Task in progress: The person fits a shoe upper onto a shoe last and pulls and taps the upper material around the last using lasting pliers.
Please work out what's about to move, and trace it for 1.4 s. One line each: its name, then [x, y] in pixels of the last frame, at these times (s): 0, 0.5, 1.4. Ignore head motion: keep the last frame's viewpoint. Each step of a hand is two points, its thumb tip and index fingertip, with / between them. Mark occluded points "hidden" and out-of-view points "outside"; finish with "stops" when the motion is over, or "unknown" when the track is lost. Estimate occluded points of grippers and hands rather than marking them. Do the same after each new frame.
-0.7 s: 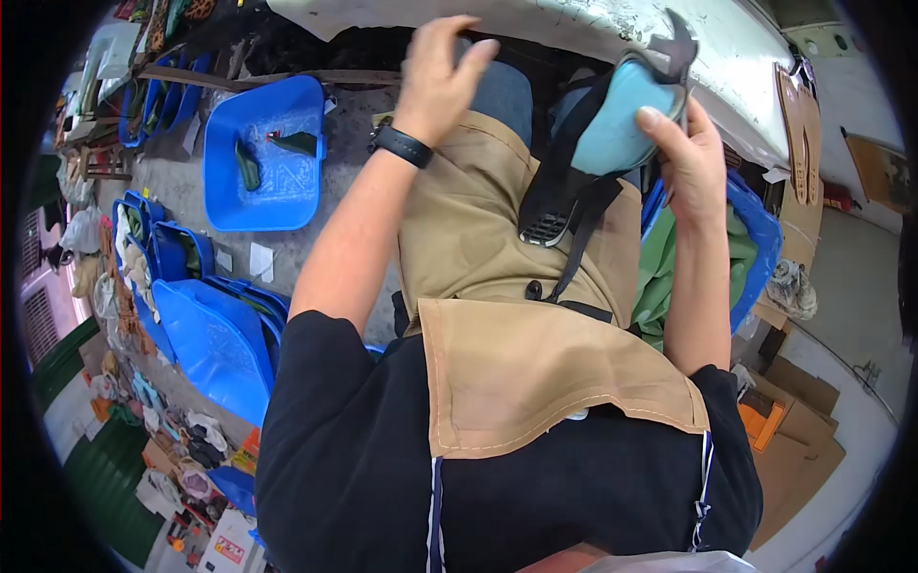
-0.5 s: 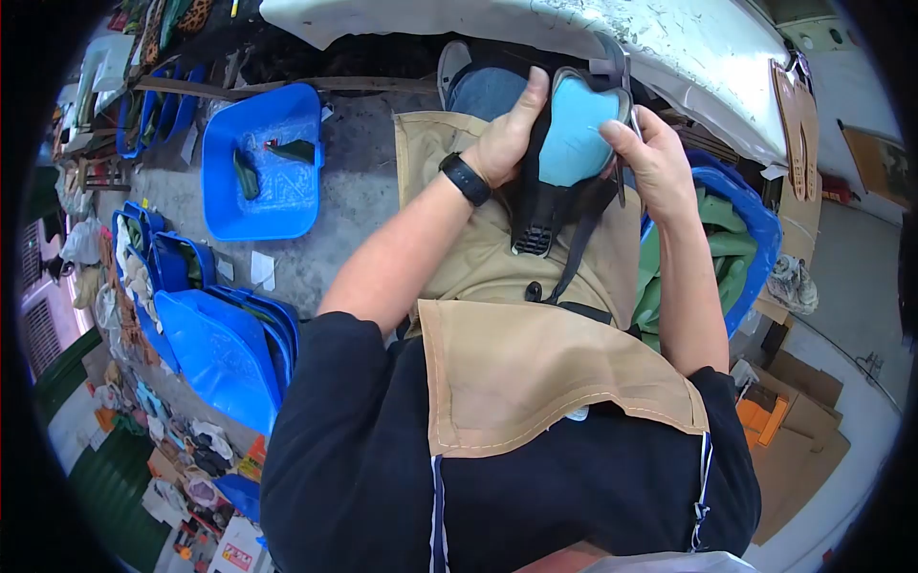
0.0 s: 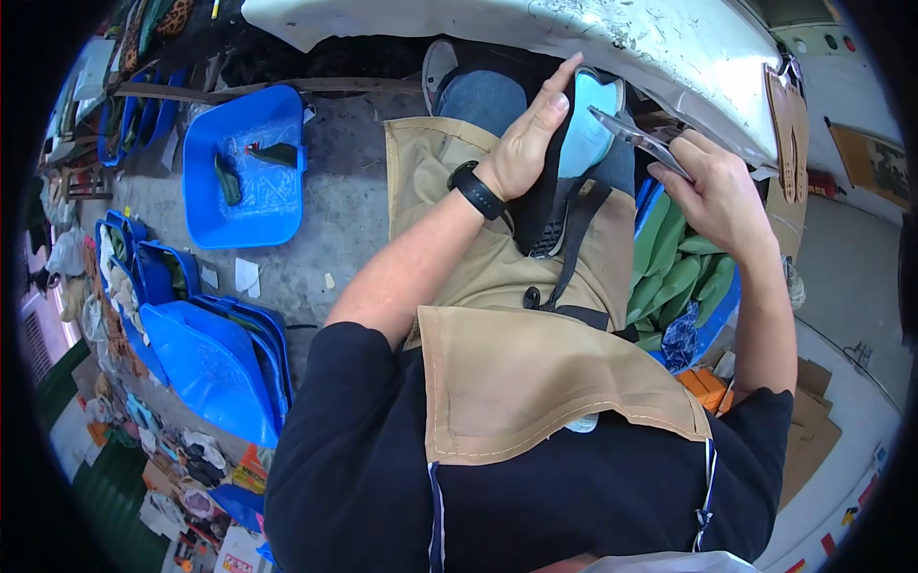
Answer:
light blue shoe last with black upper: [571, 153] [579, 157] [584, 170]
left hand: [559, 98]/[576, 60] [573, 114]/[591, 71] [598, 112]/[626, 92]
right hand: [663, 174]/[678, 177] [665, 183]/[682, 184] [680, 189]/[696, 199]

